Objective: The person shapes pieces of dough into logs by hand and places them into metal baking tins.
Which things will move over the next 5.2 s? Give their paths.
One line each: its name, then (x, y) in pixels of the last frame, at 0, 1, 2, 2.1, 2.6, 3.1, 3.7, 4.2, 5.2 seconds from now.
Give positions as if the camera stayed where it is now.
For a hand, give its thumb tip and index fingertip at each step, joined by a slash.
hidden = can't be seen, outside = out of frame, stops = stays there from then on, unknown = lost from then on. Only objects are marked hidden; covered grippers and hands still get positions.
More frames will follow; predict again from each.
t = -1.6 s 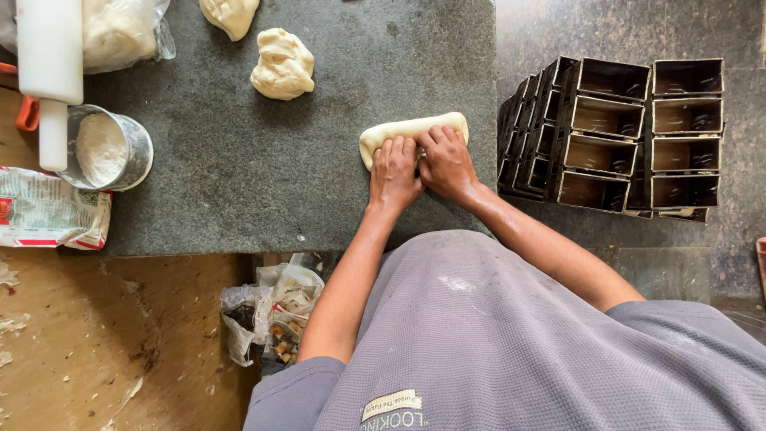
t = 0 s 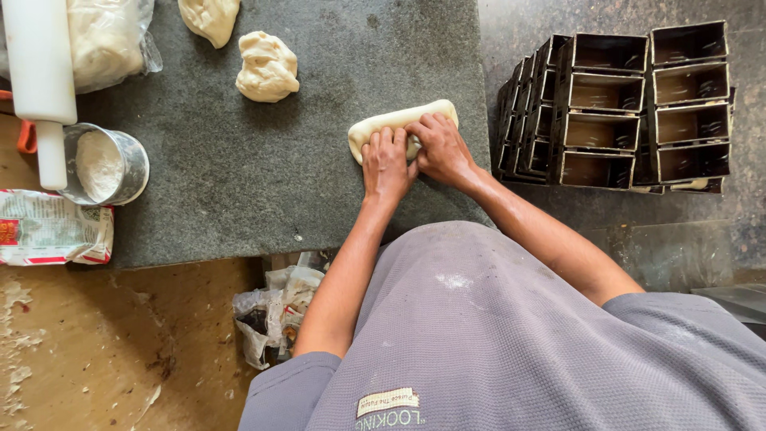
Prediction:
smooth dough log: (402, 125) (396, 135) (404, 149) (404, 148) (406, 160) (393, 158) (406, 167) (397, 146) (381, 101)
left hand: (415, 159)/(404, 138) (387, 95)/(370, 77) (400, 114)/(390, 97) (400, 113)/(389, 92) (415, 178)/(403, 148) (406, 172)/(390, 141) (400, 196)/(387, 179) (394, 129)/(382, 119) (369, 67)/(346, 65)
right hand: (424, 146)/(409, 134) (395, 90)/(397, 77) (394, 110)/(397, 95) (392, 114)/(398, 92) (401, 204)/(416, 155) (384, 189)/(392, 139) (422, 183)/(431, 157) (404, 128)/(408, 115) (388, 77)/(398, 61)

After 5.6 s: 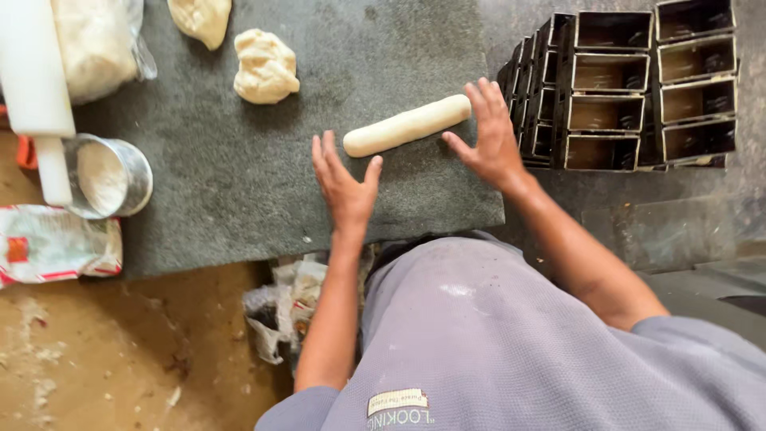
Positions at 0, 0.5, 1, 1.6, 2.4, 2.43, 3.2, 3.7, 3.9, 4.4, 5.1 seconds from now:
smooth dough log: (407, 126) (425, 145) (648, 155) (586, 151) stops
lumpy dough piece: (266, 67) (266, 67) (266, 67) (266, 67) (266, 67) (266, 67) (266, 67) (315, 56) (478, 143) (420, 169) (364, 173)
left hand: (385, 163)/(336, 133) (399, 151)/(386, 136) (618, 142)/(605, 125) (572, 142)/(556, 108) (391, 74)/(369, 56) (353, 70)/(332, 55) (387, 117)/(378, 107) (344, 46)/(318, 47) (470, 112)/(459, 102) (403, 141)/(401, 137) (342, 137)/(374, 122)
right hand: (446, 140)/(465, 90) (482, 162)/(483, 141) (690, 177)/(713, 161) (594, 165)/(626, 152) (504, 144)/(530, 122) (494, 145)/(520, 121) (494, 131)/(514, 104) (508, 125)/(517, 110) (537, 111)/(498, 105) (435, 137)/(419, 137) (407, 150)/(373, 141)

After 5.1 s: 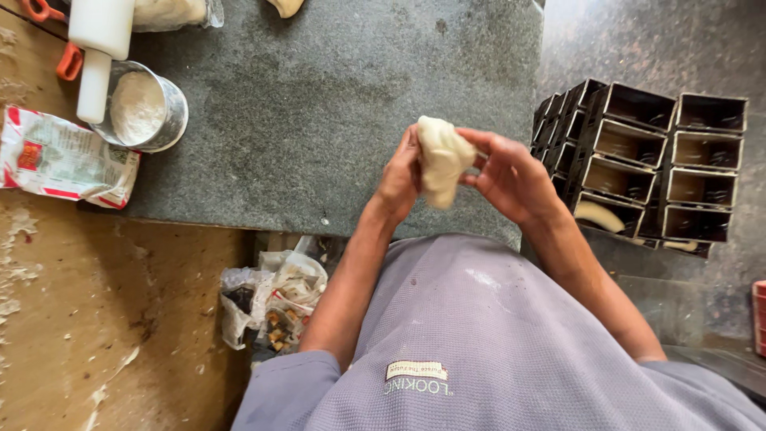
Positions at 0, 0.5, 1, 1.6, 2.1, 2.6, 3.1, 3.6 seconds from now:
lumpy dough piece: (442, 159) (429, 142) (448, 138) (452, 166) (527, 161) (473, 142) (513, 159) (531, 135)
left hand: (412, 130)/(439, 127) (404, 104)/(442, 88) (415, 95)/(433, 87) (390, 93)/(415, 97) (507, 144)/(513, 89) (413, 108)/(441, 101) (530, 138)/(510, 142) (442, 111)/(451, 120)
right hand: (495, 144)/(460, 132) (436, 158)/(449, 120) (493, 124)/(478, 117) (496, 236)/(487, 223) (492, 200)/(514, 129) (484, 191)/(521, 130) (553, 119)/(484, 123) (547, 102)/(511, 103)

